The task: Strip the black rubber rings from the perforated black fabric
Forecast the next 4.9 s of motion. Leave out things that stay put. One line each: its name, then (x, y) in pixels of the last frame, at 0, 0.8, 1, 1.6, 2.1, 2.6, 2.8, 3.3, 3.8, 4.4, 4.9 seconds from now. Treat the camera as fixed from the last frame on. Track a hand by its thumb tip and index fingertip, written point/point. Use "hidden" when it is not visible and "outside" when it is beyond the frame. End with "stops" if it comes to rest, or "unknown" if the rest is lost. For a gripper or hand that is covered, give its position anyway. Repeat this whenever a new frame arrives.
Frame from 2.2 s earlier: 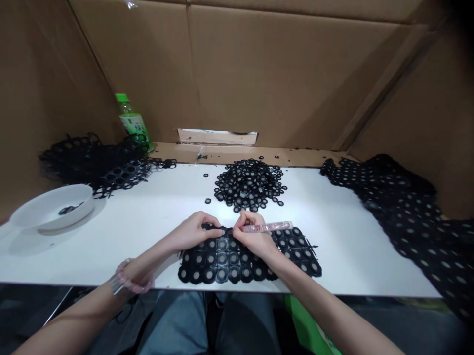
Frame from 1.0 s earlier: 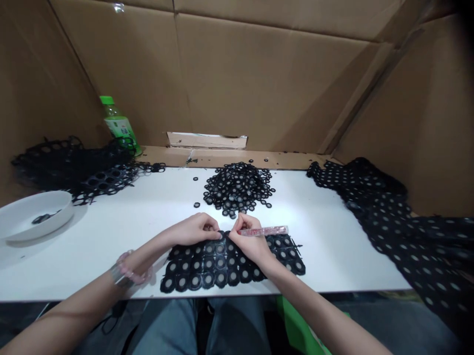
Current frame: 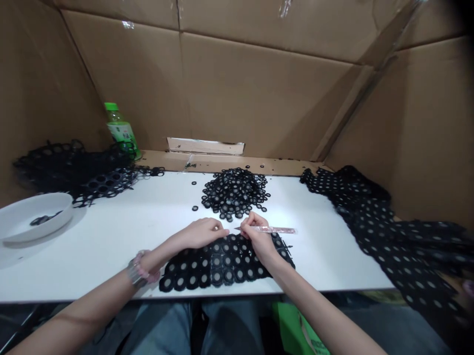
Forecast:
pink patterned tweezers: (267, 229) (254, 238) (272, 230) (270, 232) (271, 230) (282, 232) (279, 228) (277, 229) (290, 228) (288, 230) (283, 233)
left hand: (227, 233)/(220, 241) (227, 235)/(222, 241) (227, 233)/(221, 241) (237, 236)/(225, 242) (237, 234)/(230, 241) (247, 234)/(233, 240) (246, 235)/(231, 239) (247, 234)/(233, 240) (245, 235)/(239, 239) (255, 234)/(248, 239) (254, 233)/(247, 239)
right hand: (241, 225)/(248, 229) (234, 235)/(239, 240) (245, 222)/(255, 228) (244, 232)/(251, 235) (246, 230)/(254, 234) (255, 225)/(264, 230) (252, 229)/(261, 232) (253, 230)/(260, 233) (266, 219)/(275, 225) (263, 227)/(271, 232) (261, 230)/(268, 235)

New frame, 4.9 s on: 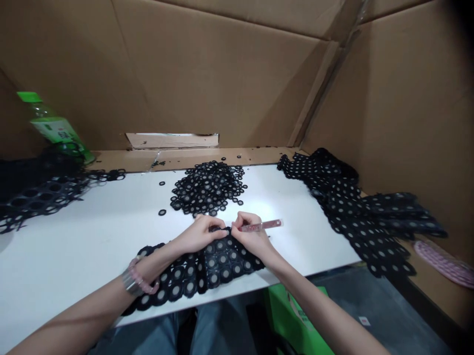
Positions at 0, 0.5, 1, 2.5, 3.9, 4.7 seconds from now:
pink patterned tweezers: (257, 227) (277, 223) (269, 218) (268, 216) stops
left hand: (228, 231)/(221, 239) (235, 229)/(228, 237) (237, 230)/(227, 238) (231, 227)/(230, 233) (235, 225)/(230, 231) (234, 223)/(229, 230)
right hand: (235, 226)/(241, 232) (252, 209)/(261, 218) (246, 222)/(254, 226) (242, 217)/(251, 223) (244, 219)/(251, 222) (245, 214)/(253, 220)

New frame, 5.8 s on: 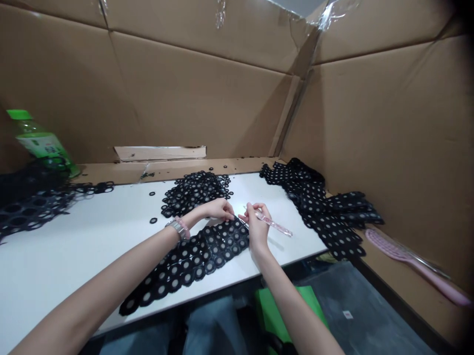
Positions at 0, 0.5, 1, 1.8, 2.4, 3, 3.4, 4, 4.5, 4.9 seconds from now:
black perforated rubber sheet: (190, 263) (190, 264) (188, 263) (191, 261) (378, 237) (223, 279) (219, 269) (217, 269) (196, 268) (202, 262)
pink patterned tweezers: (270, 222) (260, 222) (260, 222) (279, 230) hidden (225, 226) (222, 230) (217, 233) (190, 217) (192, 236)
left hand: (233, 219)/(233, 220) (233, 218)/(233, 220) (234, 218)/(234, 219) (236, 217)/(232, 222) (314, 149)/(307, 176) (190, 242)/(180, 250) (188, 240)/(182, 248) (185, 240)/(182, 246) (148, 247)/(141, 253) (153, 252)/(143, 257)
right hand: (249, 206)/(252, 211) (241, 216)/(246, 222) (241, 216)/(246, 222) (261, 210)/(268, 221) unknown

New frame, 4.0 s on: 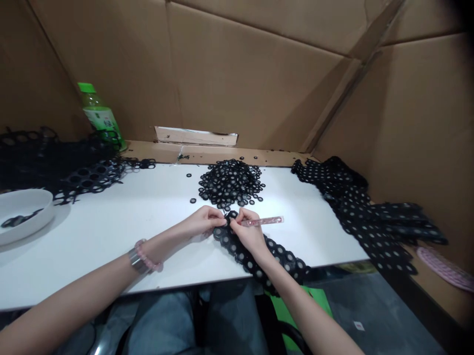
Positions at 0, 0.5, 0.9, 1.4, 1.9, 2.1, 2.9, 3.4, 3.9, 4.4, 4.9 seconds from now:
black perforated rubber sheet: (259, 256) (239, 251) (245, 247) (243, 246) (243, 244) (241, 249) (248, 249) (248, 248) (246, 247) (239, 250) (243, 253)
pink patterned tweezers: (259, 222) (235, 203) (237, 221) (232, 221) (230, 220) (247, 222) (251, 222) (244, 224) (240, 226) (254, 222) (252, 227)
left hand: (229, 223)/(223, 229) (194, 224)/(187, 228) (199, 229)/(189, 232) (197, 226)/(187, 231) (198, 225)/(194, 229) (200, 224)/(194, 228) (209, 230)/(210, 221) (207, 229)/(207, 207) (207, 228)/(203, 211) (204, 228)/(207, 213) (214, 238)/(214, 212)
right hand: (233, 220)/(241, 226) (209, 202)/(221, 206) (207, 216)/(217, 223) (204, 221)/(213, 226) (204, 221)/(214, 228) (217, 215)/(228, 223) (219, 216)/(229, 225) (215, 224)/(224, 230) (213, 226)/(222, 233) (229, 212)/(241, 221) (222, 227)/(231, 233)

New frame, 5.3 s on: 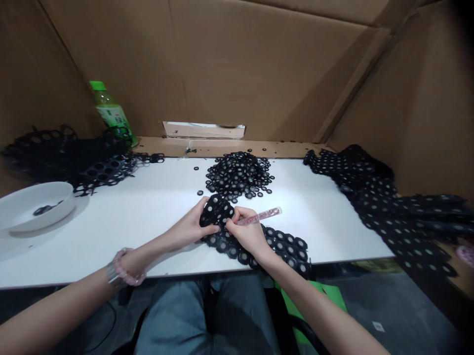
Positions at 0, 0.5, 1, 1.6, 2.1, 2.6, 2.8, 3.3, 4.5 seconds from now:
black perforated rubber sheet: (250, 245) (247, 246) (249, 250) (248, 246) (222, 223) (215, 228) (215, 228) (216, 228) (221, 228)
pink patterned tweezers: (256, 217) (260, 214) (265, 222) (256, 231) (246, 193) (244, 209) (245, 209) (237, 208) (248, 207)
left hand: (220, 226)/(220, 203) (219, 226)/(219, 207) (226, 233)/(225, 209) (226, 230)/(223, 212) (203, 212)/(197, 197) (188, 220)/(194, 203) (200, 221)/(199, 204) (202, 220)/(196, 199) (211, 226)/(210, 202)
right hand: (230, 221)/(238, 225) (231, 219)/(241, 224) (236, 226)/(244, 231) (234, 229)/(242, 237) (221, 200)/(233, 202) (214, 210)/(224, 214) (215, 210)/(225, 214) (212, 215)/(219, 219) (222, 216)/(231, 218)

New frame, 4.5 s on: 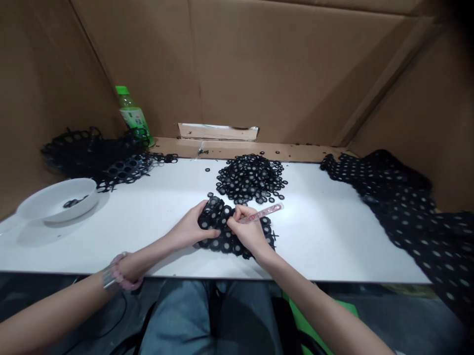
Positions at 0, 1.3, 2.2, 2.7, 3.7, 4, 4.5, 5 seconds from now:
black perforated rubber sheet: (230, 234) (230, 234) (232, 236) (234, 235) (217, 245) (216, 249) (213, 250) (213, 252)
pink patterned tweezers: (259, 214) (270, 217) (267, 222) (278, 217) (287, 225) (282, 223) (275, 227) (269, 233)
left hand: (220, 231)/(220, 206) (223, 233)/(221, 207) (228, 234)/(226, 214) (226, 234)/(227, 211) (247, 248)/(240, 224) (241, 249)/(221, 236) (238, 250)/(234, 234) (237, 248)/(243, 238)
right hand: (232, 221)/(240, 224) (241, 223)/(250, 227) (239, 227)/(249, 232) (247, 220)/(258, 224) (253, 222)/(266, 229) (249, 225)/(262, 231) (246, 233)/(257, 238) (243, 235)/(255, 243)

